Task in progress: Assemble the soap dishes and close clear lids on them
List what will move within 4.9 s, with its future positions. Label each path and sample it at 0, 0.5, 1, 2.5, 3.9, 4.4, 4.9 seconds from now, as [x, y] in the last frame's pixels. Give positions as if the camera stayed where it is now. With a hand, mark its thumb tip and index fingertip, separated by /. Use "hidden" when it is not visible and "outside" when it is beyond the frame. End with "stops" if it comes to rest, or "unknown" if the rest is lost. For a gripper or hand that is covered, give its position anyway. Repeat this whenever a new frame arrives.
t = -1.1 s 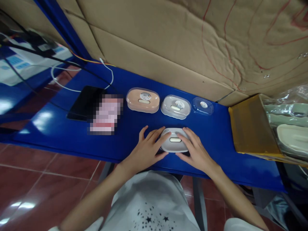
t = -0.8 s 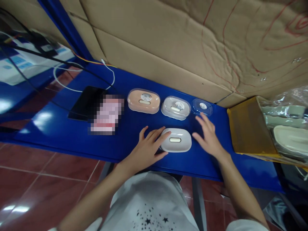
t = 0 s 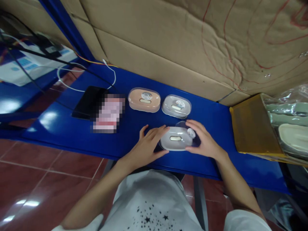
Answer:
peach slotted soap dish tray: [144, 101] [144, 101] [144, 101] [144, 101] [144, 101] [144, 101] [151, 117]
light grey slotted soap dish tray: [176, 139] [175, 139] [176, 139] [216, 129] stops
clear lid with sticker: [145, 98] [145, 98] [145, 98] [150, 113] [158, 92] stops
clear lid with sticker: [177, 105] [177, 105] [177, 105] [182, 111] [184, 102] stops
clear lid with sticker: [188, 132] [176, 136] [177, 137] [211, 126] [210, 122] [216, 112] [208, 110]
left hand: [166, 149]/[170, 129] [168, 150]/[169, 127] [167, 150]/[170, 129] [152, 125]/[158, 108] [160, 107]/[162, 96] [158, 111]/[161, 102] [155, 130]/[160, 108]
right hand: [185, 147]/[186, 123] [174, 155]/[172, 129] [179, 155]/[176, 130] [183, 121]/[180, 106] [204, 131]/[199, 111] [209, 121]/[208, 102] [198, 114]/[198, 101]

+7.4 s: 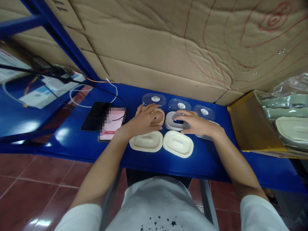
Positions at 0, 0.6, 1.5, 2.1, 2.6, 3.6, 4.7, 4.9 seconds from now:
peach slotted soap dish tray: [152, 118] [152, 118] [152, 118] [152, 118] [152, 118] [152, 118] [151, 115] [150, 127]
light grey slotted soap dish tray: [208, 132] [211, 132] [209, 122] [205, 129] stops
cream soap dish base: hidden hidden [211, 147] [211, 147] [211, 147] [206, 147] [206, 152] [206, 152]
left hand: [160, 127]/[162, 118] [163, 126]/[165, 120] [164, 126]/[166, 122] [163, 125]/[165, 121] [153, 152]/[157, 137] [147, 147]/[152, 137] [143, 147]/[136, 128] [144, 144]/[131, 125]
right hand: [182, 132]/[174, 121] [207, 141]/[205, 129] [205, 130]/[206, 118] [202, 137]/[199, 124] [181, 161]/[172, 148] [197, 155]/[195, 148] [154, 126]/[152, 111] [157, 136]/[153, 120]

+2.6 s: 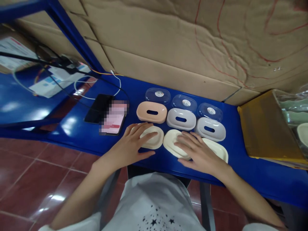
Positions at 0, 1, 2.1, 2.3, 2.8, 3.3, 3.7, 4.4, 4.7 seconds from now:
peach slotted soap dish tray: [152, 112] [152, 112] [154, 111] [151, 123] [147, 127] stops
clear lid with sticker: [158, 96] [158, 96] [158, 96] [158, 96] [158, 96] [157, 95] [151, 106] [146, 124] [145, 124]
cream soap dish base: [148, 137] [148, 136] [145, 135] [141, 134] [141, 133] hidden hidden hidden hidden
left hand: [153, 150]/[158, 134] [147, 144]/[152, 134] [144, 143]/[137, 123] [144, 140]/[132, 120] [140, 137]/[137, 119] [143, 138]/[140, 122] [141, 137]/[130, 117] [141, 137]/[129, 118] [140, 136]/[128, 116]
right hand: [181, 161]/[173, 147] [199, 157]/[197, 149] [156, 123]/[154, 107] [158, 133]/[154, 117] [154, 138]/[147, 120] [158, 104]/[156, 89] [151, 115]/[149, 96] [146, 138]/[144, 117] [145, 137]/[142, 116]

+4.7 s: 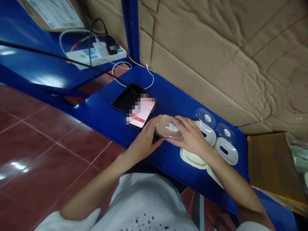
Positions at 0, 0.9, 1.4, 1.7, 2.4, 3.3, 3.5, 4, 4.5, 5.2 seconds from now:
peach slotted soap dish tray: [169, 128] [176, 105] stops
light grey slotted soap dish tray: [205, 133] [204, 133] [205, 132] [195, 141] [188, 142] [189, 143] [188, 141] [189, 141] [192, 137] [197, 121]
clear lid with sticker: [170, 127] [177, 103] stops
clear lid with sticker: [205, 118] [205, 118] [205, 118] [205, 118] [205, 118] [203, 123] [203, 130] [191, 139] [193, 135] [199, 119]
cream soap dish base: [194, 157] [194, 157] [194, 150] [189, 145] [187, 147] hidden hidden hidden hidden hidden
left hand: [163, 137]/[162, 116] [171, 149]/[177, 133] [183, 156]/[193, 140] [179, 148]/[186, 125] [178, 149]/[187, 132] [179, 149]/[187, 131] [179, 148]/[185, 127] [180, 149]/[184, 123] [181, 148]/[186, 126] [182, 154]/[191, 140]
right hand: [168, 139]/[170, 118] [201, 129]/[202, 113] [203, 142]/[208, 126] [195, 152]/[198, 134] [188, 155]/[189, 135] [200, 133]/[206, 117] [205, 145]/[205, 124] [196, 154]/[192, 131] [198, 148]/[195, 126] [232, 161]/[227, 153]

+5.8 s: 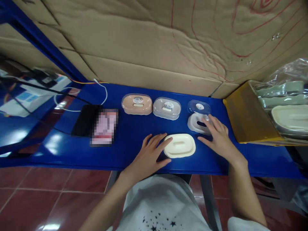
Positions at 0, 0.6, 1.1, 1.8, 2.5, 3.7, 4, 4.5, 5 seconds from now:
light grey slotted soap dish tray: [201, 124] [176, 140] [170, 142] [172, 141] [171, 138] [182, 134] [202, 122] [203, 124] [203, 124]
clear lid with sticker: [137, 102] [137, 102] [137, 102] [137, 102] [137, 102] [137, 102] [137, 102] [139, 107] [142, 114]
clear lid with sticker: [167, 107] [167, 107] [167, 107] [167, 107] [167, 107] [167, 107] [167, 107] [169, 106] [173, 117]
clear lid with sticker: [199, 107] [199, 107] [199, 107] [198, 108] [174, 136] [184, 132] [203, 119] stops
left hand: [169, 157]/[173, 140] [170, 153]/[167, 128] [169, 154]/[173, 135] [170, 153]/[171, 133] [170, 149]/[163, 125] [168, 147]/[165, 126] [162, 123]/[166, 107] [149, 116]/[149, 101] [151, 122]/[151, 104]
right hand: [199, 137]/[200, 121] [183, 154]/[183, 133] [182, 153]/[177, 135] [198, 119]/[202, 104] [181, 150]/[176, 129] [189, 145]/[184, 127] [204, 130]/[205, 116] [173, 118]/[172, 99] [175, 125]/[167, 109]

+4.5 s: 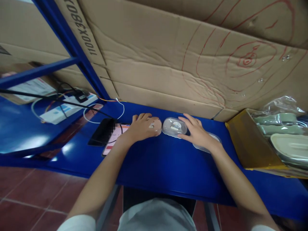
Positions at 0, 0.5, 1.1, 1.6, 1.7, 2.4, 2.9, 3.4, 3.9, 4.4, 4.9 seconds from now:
peach slotted soap dish tray: [150, 127] [150, 127] [150, 127] [150, 127] [150, 127] [150, 127] [150, 145] [154, 129] [152, 130] stops
light grey slotted soap dish tray: [175, 128] [175, 128] [175, 128] [175, 128] [175, 128] [175, 128] [181, 146] [182, 159] [180, 163] [179, 134] [176, 139]
clear lid with sticker: [150, 124] [152, 131] [155, 116] stops
clear lid with sticker: [175, 126] [178, 135] [180, 124] stops
clear lid with sticker: [208, 140] [208, 140] [208, 140] [206, 142] [206, 143] [201, 125] stops
left hand: [157, 133]/[158, 120] [159, 138]/[160, 122] [163, 124]/[161, 111] [160, 130]/[162, 120] [160, 130]/[162, 120] [153, 151]/[155, 138] [155, 155]/[155, 147] [158, 138]/[159, 127] [157, 139]/[158, 129] [155, 139]/[158, 129] [154, 138]/[157, 128]
right hand: [179, 136]/[178, 119] [180, 143]/[173, 128] [180, 133]/[176, 119] [205, 154]/[202, 133] [207, 153]/[202, 133] [197, 129]/[194, 118] [181, 158]/[175, 148] [183, 173]/[176, 164] [183, 176]/[174, 167] [179, 143]/[174, 138] [176, 148]/[172, 144]

